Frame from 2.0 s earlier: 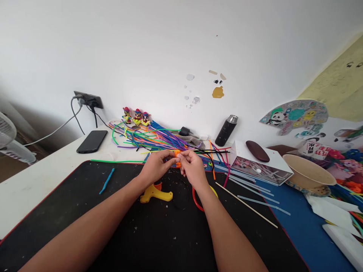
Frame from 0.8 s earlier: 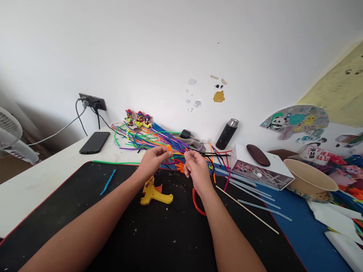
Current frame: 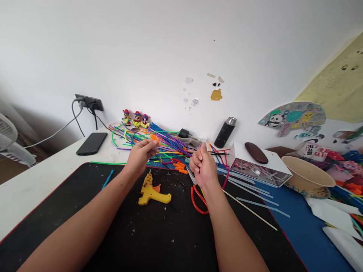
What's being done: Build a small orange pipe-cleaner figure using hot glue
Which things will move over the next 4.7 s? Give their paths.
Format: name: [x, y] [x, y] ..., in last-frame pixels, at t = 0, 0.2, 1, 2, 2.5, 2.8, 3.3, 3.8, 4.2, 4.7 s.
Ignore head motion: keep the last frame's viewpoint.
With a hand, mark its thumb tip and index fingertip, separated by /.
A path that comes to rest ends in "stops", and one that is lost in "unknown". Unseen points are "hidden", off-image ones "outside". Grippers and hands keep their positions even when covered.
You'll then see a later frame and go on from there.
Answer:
small orange pipe-cleaner piece: [155, 139] [157, 140] [176, 154] stops
left hand: [159, 141]/[157, 145] [161, 142]/[158, 147] [176, 163]/[174, 166] [177, 156]/[174, 159] [177, 156]/[175, 157] [179, 158]/[177, 156] [178, 158]/[176, 156] [177, 159]/[175, 158] [174, 153]/[172, 156] [177, 157]/[173, 157]
right hand: [204, 141]/[200, 159] [195, 144]/[194, 160] [176, 155]/[175, 156] [179, 152]/[180, 156] [177, 153]/[177, 157] [179, 152]/[179, 157] [176, 154]/[178, 159] [176, 155]/[179, 161] [183, 149]/[180, 154] [177, 153]/[178, 159]

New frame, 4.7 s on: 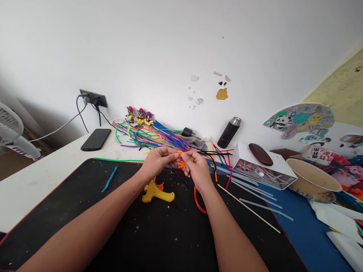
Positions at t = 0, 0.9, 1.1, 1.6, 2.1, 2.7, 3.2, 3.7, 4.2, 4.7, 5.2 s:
left hand: [182, 156]/[178, 156] [179, 153]/[175, 153] [179, 153]/[175, 154] [181, 155]/[176, 156] [178, 152]/[174, 153] [176, 150]/[175, 151] [177, 150]/[174, 153] [179, 154]/[175, 155] [177, 151]/[174, 153] [179, 154]/[175, 156] [178, 154]/[175, 156]
right hand: [182, 152]/[182, 158] [180, 153]/[180, 157] [183, 151]/[181, 158] [179, 154]/[179, 159] [176, 155]/[176, 157] [176, 156]/[175, 159] [178, 153]/[177, 156] [179, 153]/[179, 157] [184, 150]/[181, 151] [179, 155]/[178, 156] [179, 155]/[179, 157]

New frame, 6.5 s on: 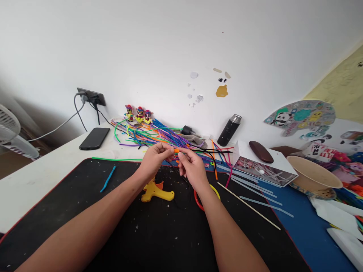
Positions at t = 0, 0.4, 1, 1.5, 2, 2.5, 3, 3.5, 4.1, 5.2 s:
small orange pipe-cleaner piece: [176, 151] [175, 150] [173, 148] [177, 151] [180, 154] [180, 156] [176, 153] [151, 136] [162, 146] [168, 151]
left hand: [177, 150]/[173, 151] [175, 148]/[172, 149] [173, 146]/[169, 148] [177, 150]/[173, 151] [181, 155]/[178, 154] [179, 154]/[177, 156] [178, 156]/[178, 150] [153, 138]/[152, 133] [165, 144]/[162, 144] [171, 148]/[169, 148]
right hand: [178, 153]/[176, 150] [177, 153]/[175, 149] [175, 155]/[172, 153] [179, 151]/[178, 152] [183, 149]/[183, 155] [182, 150]/[183, 156] [182, 150]/[181, 154] [199, 143]/[201, 150] [192, 147]/[197, 159] [186, 150]/[189, 165]

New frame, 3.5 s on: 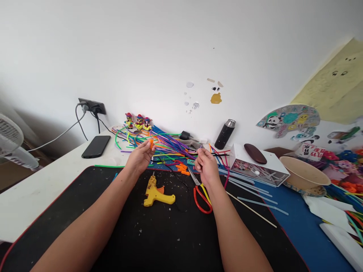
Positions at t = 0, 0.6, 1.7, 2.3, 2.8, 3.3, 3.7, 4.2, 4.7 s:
small orange pipe-cleaner piece: [151, 143] [162, 152] [168, 156] [166, 153] [164, 151] [157, 145] [152, 144] [156, 145] [161, 148]
yellow hot glue gun: [156, 196] [156, 196] [156, 196] [156, 196] [153, 195] [155, 190] [162, 176] [176, 155] [181, 152]
left hand: [153, 144]/[152, 140] [165, 149]/[162, 149] [171, 153]/[169, 153] [168, 151]/[166, 151] [166, 148]/[162, 148] [158, 143]/[158, 139] [151, 142]/[151, 137] [158, 144]/[155, 140] [162, 146]/[161, 144]
right hand: [197, 148]/[198, 154] [190, 152]/[195, 163] [185, 154]/[188, 169] [169, 169]/[168, 175] [154, 207]/[159, 189] [161, 195]/[160, 188] [161, 181]/[159, 175] [180, 155]/[172, 161] [181, 154]/[175, 161]

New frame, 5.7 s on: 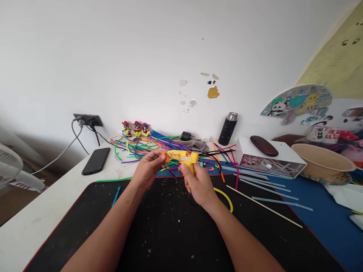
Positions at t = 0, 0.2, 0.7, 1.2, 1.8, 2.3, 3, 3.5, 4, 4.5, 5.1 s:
right hand: [182, 162]/[181, 172] [182, 163]/[181, 172] [184, 162]/[185, 172] [183, 162]/[184, 172] [183, 163]/[186, 175] stops

